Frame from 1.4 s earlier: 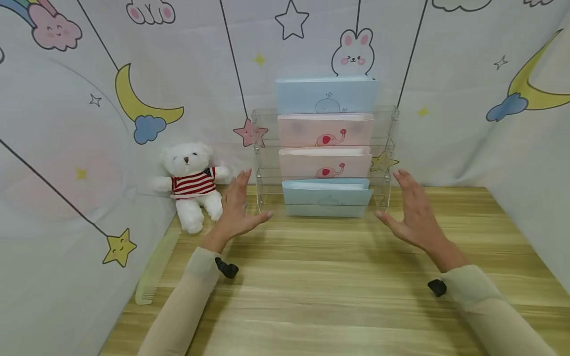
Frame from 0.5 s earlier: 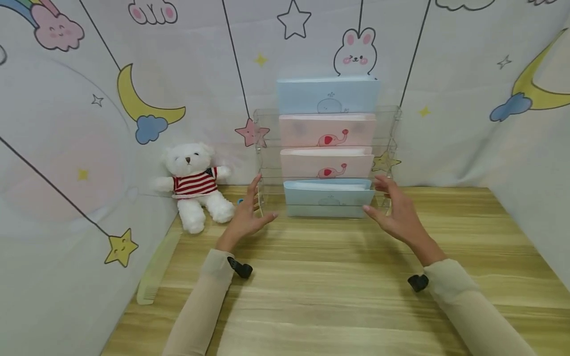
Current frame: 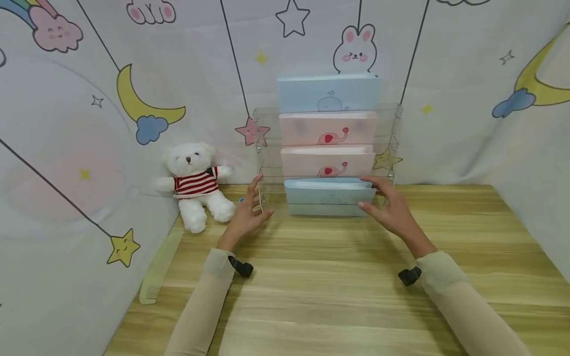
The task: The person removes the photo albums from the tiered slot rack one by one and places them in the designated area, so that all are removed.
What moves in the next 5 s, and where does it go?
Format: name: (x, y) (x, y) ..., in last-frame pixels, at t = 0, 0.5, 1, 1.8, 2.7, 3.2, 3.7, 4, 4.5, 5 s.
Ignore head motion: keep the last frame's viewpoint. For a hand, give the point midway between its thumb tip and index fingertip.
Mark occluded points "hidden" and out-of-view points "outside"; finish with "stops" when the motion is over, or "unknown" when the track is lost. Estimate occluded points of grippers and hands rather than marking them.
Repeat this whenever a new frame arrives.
blue whale photo album: (330, 198) (330, 198) (329, 197) (329, 196) (326, 195) (323, 198) (315, 214) (311, 223) (310, 234) (310, 238)
right hand: (354, 190) (347, 191) (346, 187) (347, 183) (351, 171) (348, 176) (340, 187) (335, 194) (329, 206) (327, 211)

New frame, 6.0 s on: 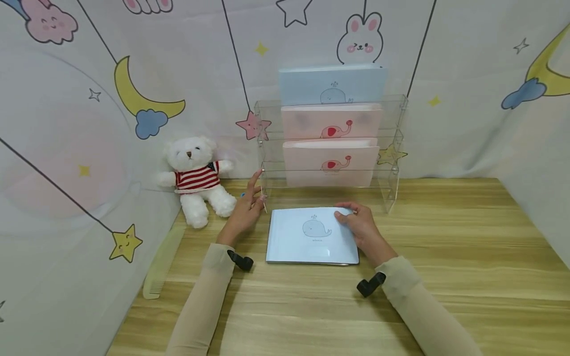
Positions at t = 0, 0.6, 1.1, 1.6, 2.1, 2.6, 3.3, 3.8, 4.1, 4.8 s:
right hand: (329, 209) (330, 208) (337, 208) (339, 200) (354, 173) (367, 152) (364, 145) (358, 147) (353, 147) (345, 152)

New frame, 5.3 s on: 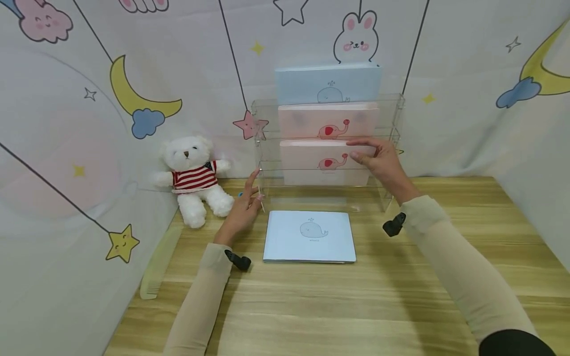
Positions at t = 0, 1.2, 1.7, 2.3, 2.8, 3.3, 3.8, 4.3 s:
pink elephant photo album: (327, 162) (329, 154) (332, 144) (338, 139) (350, 149) (363, 161) (376, 175) (389, 192)
right hand: (342, 149) (346, 140) (352, 128) (362, 121) (375, 130) (389, 140) (405, 153) (418, 170)

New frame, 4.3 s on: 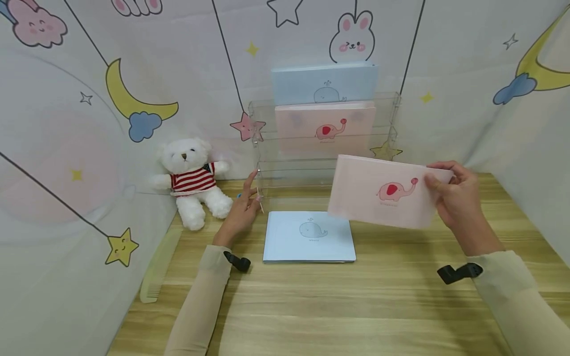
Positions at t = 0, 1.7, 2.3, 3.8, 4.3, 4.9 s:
pink elephant photo album: (387, 191) (406, 228) (403, 228) (399, 233) stops
right hand: (416, 168) (422, 197) (415, 198) (412, 191) (411, 168) (408, 152)

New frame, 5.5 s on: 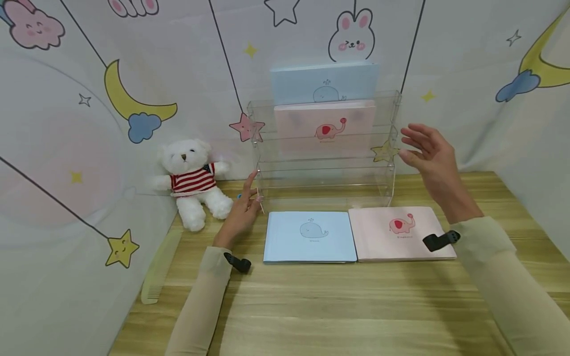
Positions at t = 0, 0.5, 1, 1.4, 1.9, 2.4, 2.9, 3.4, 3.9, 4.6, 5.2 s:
pink elephant photo album: (324, 130) (324, 130) (324, 130) (324, 130) (324, 130) (324, 130) (325, 131) (325, 130) (325, 126) (329, 108) (329, 118)
right hand: (396, 140) (383, 131) (372, 124) (368, 120) (363, 115) (354, 114) (348, 113) (350, 111) (352, 108) (361, 89) (365, 94)

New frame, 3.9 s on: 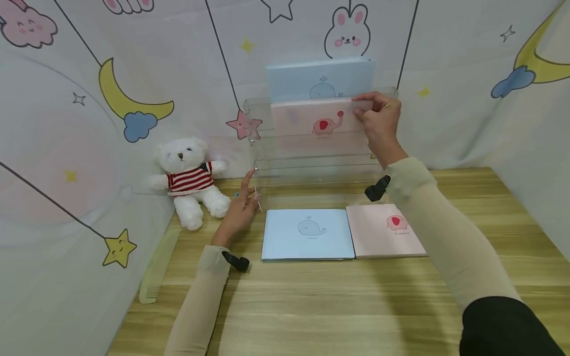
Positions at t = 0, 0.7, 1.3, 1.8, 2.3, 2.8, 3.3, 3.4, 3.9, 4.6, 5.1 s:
pink elephant photo album: (322, 124) (325, 105) (326, 115) (331, 136) (326, 164) (321, 187) (318, 212) (317, 218) (312, 242) (310, 272) (312, 288)
right hand: (348, 105) (357, 86) (361, 91) (367, 112) (363, 136) (360, 161) (354, 185) (353, 191) (345, 212) (337, 240) (336, 254)

